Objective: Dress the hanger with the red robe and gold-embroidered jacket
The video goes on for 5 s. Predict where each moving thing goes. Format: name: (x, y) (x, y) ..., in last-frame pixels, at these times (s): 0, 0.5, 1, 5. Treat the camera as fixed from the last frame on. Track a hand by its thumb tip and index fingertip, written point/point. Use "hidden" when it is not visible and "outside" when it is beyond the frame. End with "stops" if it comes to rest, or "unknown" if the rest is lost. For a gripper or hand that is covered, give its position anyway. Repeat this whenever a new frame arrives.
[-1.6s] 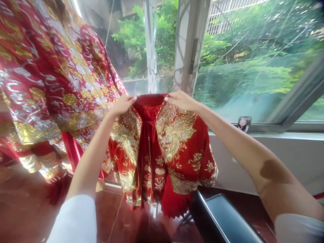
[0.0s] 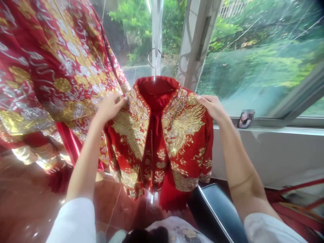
left hand: (127, 99)/(121, 103) (134, 156)/(128, 150) (159, 176)/(163, 176) (156, 183)/(153, 182)
right hand: (196, 97)/(196, 101) (179, 150)/(178, 142) (166, 162)/(160, 156) (157, 183)/(159, 187)

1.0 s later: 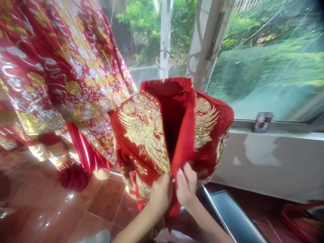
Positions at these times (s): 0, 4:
red jacket with gold phoenix embroidery: (167, 142) (168, 131)
left hand: (165, 180)/(170, 180) (162, 186)/(159, 184)
right hand: (173, 166)/(166, 160) (163, 186)/(165, 191)

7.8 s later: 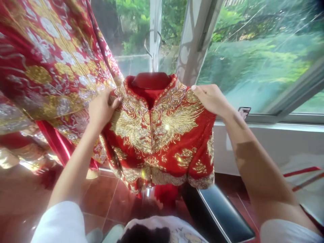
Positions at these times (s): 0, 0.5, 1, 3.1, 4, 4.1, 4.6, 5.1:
red jacket with gold phoenix embroidery: (157, 135) (157, 132) (157, 132) hidden hidden (198, 215) stops
red pleated drawstring robe: (165, 196) (165, 196) (165, 196) (165, 196) (147, 139) (149, 137) (152, 135) (151, 150)

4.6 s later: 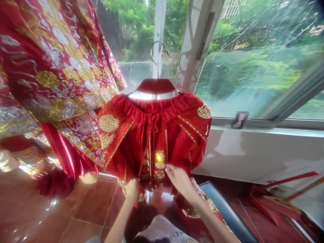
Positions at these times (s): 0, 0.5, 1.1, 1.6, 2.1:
red pleated drawstring robe: (154, 138) (159, 153) (160, 149) (161, 148) (165, 148)
left hand: (137, 179)/(142, 183) (154, 133)/(154, 121) (146, 167)/(142, 165) (149, 142)/(148, 142) (147, 144)/(150, 145)
right hand: (168, 171)/(165, 171) (160, 122)/(157, 113) (165, 192)/(165, 192) (153, 140)/(152, 144) (153, 146)/(154, 151)

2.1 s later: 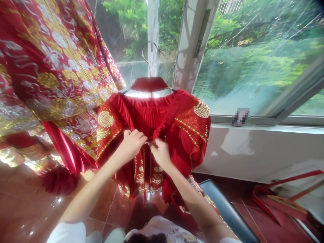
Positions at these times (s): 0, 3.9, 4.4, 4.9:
red pleated drawstring robe: (154, 142) (145, 162) (142, 152) (152, 157)
red and black hanger with metal hook: (149, 84) (157, 85) (151, 84) hidden
left hand: (142, 140)/(145, 142) (98, 131)/(99, 131) (67, 77)/(69, 80) (143, 112)/(136, 117)
right hand: (148, 143)/(149, 147) (201, 87)/(197, 95) (200, 100)/(201, 115) unknown

